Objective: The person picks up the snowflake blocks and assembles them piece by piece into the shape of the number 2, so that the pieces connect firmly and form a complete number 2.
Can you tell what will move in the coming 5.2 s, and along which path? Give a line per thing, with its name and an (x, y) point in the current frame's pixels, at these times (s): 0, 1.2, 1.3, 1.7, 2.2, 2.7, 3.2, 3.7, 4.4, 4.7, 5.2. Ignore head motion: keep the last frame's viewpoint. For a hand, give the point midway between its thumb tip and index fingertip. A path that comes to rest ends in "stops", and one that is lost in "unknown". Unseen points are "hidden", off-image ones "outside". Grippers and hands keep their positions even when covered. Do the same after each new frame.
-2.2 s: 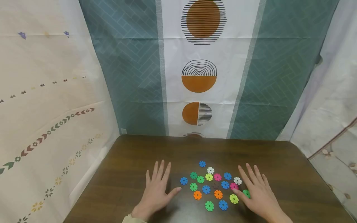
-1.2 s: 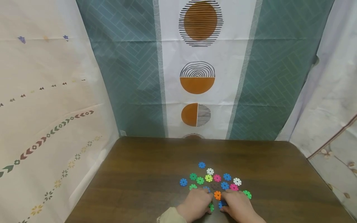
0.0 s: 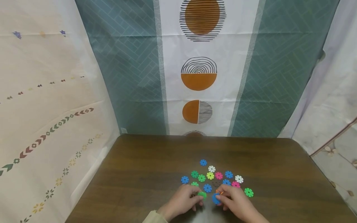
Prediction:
green snowflake block: (202, 195) (200, 199) (199, 199) (197, 198) (190, 190) (187, 187) (188, 187) (191, 189) stops
blue snowflake block: (216, 199) (206, 200) (206, 200) (203, 198) (197, 190) (194, 187) (195, 187) (198, 189) stops
yellow snowflake block: (236, 197) (236, 197) (236, 197) (236, 197) (235, 198) (234, 198) (227, 196) (211, 189) (206, 188) stops
left hand: (203, 200) (200, 201) (199, 202) (205, 199) (198, 191) (195, 188) (197, 189) (201, 191) stops
right hand: (215, 198) (205, 198) (204, 197) (202, 195) (220, 195) (232, 200) (225, 197) (211, 190) (207, 189) (206, 191) (203, 191)

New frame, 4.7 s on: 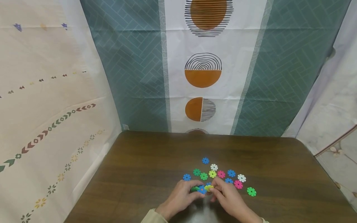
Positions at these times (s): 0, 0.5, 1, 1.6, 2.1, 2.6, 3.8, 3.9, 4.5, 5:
green snowflake block: (195, 189) (193, 190) (188, 185) (188, 186) (187, 186) (187, 186) (189, 196) (189, 196) (190, 198) (185, 197)
blue snowflake block: (202, 190) (200, 189) (195, 184) (195, 184) (195, 185) hidden hidden hidden hidden hidden
yellow snowflake block: (209, 188) (207, 187) (200, 181) (200, 181) (199, 180) (200, 180) (198, 183) (198, 182) (197, 183) (191, 182)
orange snowflake block: (202, 193) (202, 193) (202, 193) (202, 194) (206, 185) (208, 183) (204, 185) (204, 184) (205, 185) (199, 182)
left hand: (203, 191) (204, 191) (197, 184) (198, 180) (197, 180) (197, 181) (197, 184) (197, 183) (202, 185) (196, 184)
right hand: (209, 190) (206, 190) (201, 193) (201, 195) (204, 188) (206, 185) (203, 187) (203, 186) (203, 187) (218, 189)

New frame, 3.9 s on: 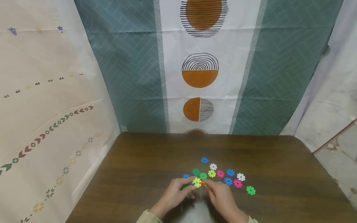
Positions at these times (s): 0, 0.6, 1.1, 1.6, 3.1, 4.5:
orange snowflake block: hidden hidden (220, 191) (222, 190) (207, 184) (205, 184)
right hand: (202, 186) (202, 187) (217, 188) (219, 191) (206, 184) (205, 184)

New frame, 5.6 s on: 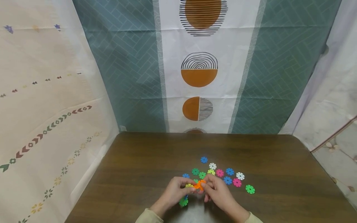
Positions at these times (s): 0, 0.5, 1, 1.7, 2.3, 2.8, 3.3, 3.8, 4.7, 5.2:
green snowflake block: (184, 202) (180, 196) (180, 198) (183, 200) (185, 203) (187, 205) (191, 211) (189, 209) stops
blue snowflake block: (186, 196) (181, 190) (182, 192) (184, 193) (186, 195) (188, 197) (188, 204) (186, 202) stops
yellow snowflake block: (189, 186) (181, 180) (183, 182) (183, 183) (186, 186) (187, 189) (187, 197) (184, 195) (186, 196) (186, 196)
orange snowflake block: (196, 186) (187, 179) (189, 180) (189, 180) hidden hidden hidden hidden hidden hidden
orange snowflake block: (201, 185) (192, 175) (194, 176) (194, 176) (196, 178) (196, 181) (191, 181) (186, 179) (189, 181) (189, 182)
green snowflake block: (196, 181) (196, 181) (199, 187) (205, 179) (204, 179) (203, 181) (200, 183) (194, 179) (197, 181) (198, 182)
left hand: (195, 188) (185, 180) (188, 180) (190, 177) (192, 180) (194, 182) (196, 182) (191, 181) (193, 182) (194, 183)
right hand: (200, 186) (195, 183) (197, 189) (201, 181) (201, 182) (202, 184) (197, 183) (205, 187) (206, 180) (203, 181)

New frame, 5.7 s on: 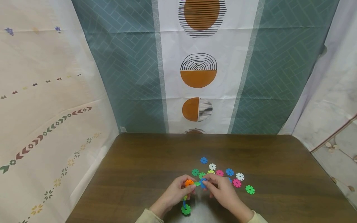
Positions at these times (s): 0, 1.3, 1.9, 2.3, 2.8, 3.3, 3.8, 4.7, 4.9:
green snowflake block: (186, 209) (191, 214) (190, 217) (184, 219) (187, 216) (185, 210) (184, 208) (188, 217) (188, 218)
blue snowflake block: (184, 204) (187, 208) (187, 211) (183, 212) (184, 209) (180, 204) (179, 203) (185, 211) (184, 212)
yellow snowflake block: (185, 198) (184, 199) (184, 202) (181, 204) (181, 202) (176, 197) (174, 197) (181, 203) (180, 205)
orange snowflake block: hidden (188, 190) hidden hidden hidden (176, 189) (174, 190) (181, 197) (181, 198)
orange snowflake block: (189, 183) (189, 186) (187, 185) (186, 185) (185, 184) (179, 185) (176, 186) hidden hidden
blue snowflake block: (203, 183) (203, 182) (201, 184) (199, 189) (196, 182) (187, 173) (183, 173) (193, 178) (193, 180)
blue snowflake block: hidden hidden (186, 176) (186, 176) (186, 176) (189, 178) (193, 179) (200, 179) (200, 181)
left hand: (194, 185) (193, 180) (194, 187) (193, 191) (193, 184) (184, 177) (181, 176) (191, 179) (191, 179)
right hand: (200, 183) (200, 181) (197, 184) (196, 188) (196, 179) (188, 182) (190, 182) (199, 182) (198, 184)

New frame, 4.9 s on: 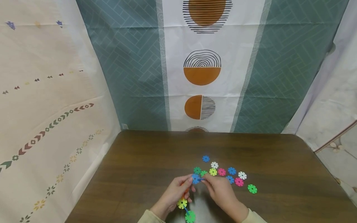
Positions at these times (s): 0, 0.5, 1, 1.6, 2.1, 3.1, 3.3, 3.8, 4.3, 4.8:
green snowflake block: (190, 217) (188, 219) (190, 210) (191, 210) (195, 209) (194, 212) (194, 209) (194, 206) (201, 208) (206, 215)
blue snowflake block: (186, 210) (184, 211) (184, 206) (185, 206) (189, 206) (190, 208) (190, 206) (189, 204) (196, 208) (199, 213)
yellow snowflake block: (182, 203) (180, 204) (179, 201) (179, 201) (184, 200) (184, 202) (183, 201) (183, 201) (188, 205) (192, 210)
orange snowflake block: (183, 196) (180, 195) (178, 193) (179, 194) (182, 193) (184, 194) (182, 193) (180, 195) (185, 198) (188, 202)
orange snowflake block: hidden hidden (180, 189) (180, 190) (183, 189) (185, 190) (184, 189) (180, 190) (182, 192) (187, 195)
blue snowflake block: (195, 178) (192, 179) (183, 173) (184, 174) (187, 173) (189, 174) (186, 173) (181, 174) (181, 175) (184, 178)
blue snowflake block: (202, 180) (198, 180) (190, 174) (192, 175) (195, 174) (197, 176) (194, 173) (188, 171) hidden hidden
green snowflake block: (204, 173) (204, 173) (204, 174) (209, 174) (206, 175) (202, 175) (199, 171) (193, 168) (193, 169) (198, 172)
dark green snowflake block: (197, 170) (197, 170) (197, 170) (197, 170) (197, 170) (197, 170) (198, 172) (200, 174) (207, 172) (207, 173)
left hand: (193, 177) (194, 183) (186, 177) (189, 176) (192, 175) (195, 176) (192, 173) (190, 171) (190, 171) (194, 171)
right hand: (201, 182) (197, 182) (201, 174) (202, 176) (205, 175) (202, 172) (200, 168) (198, 177) (203, 176) (206, 177)

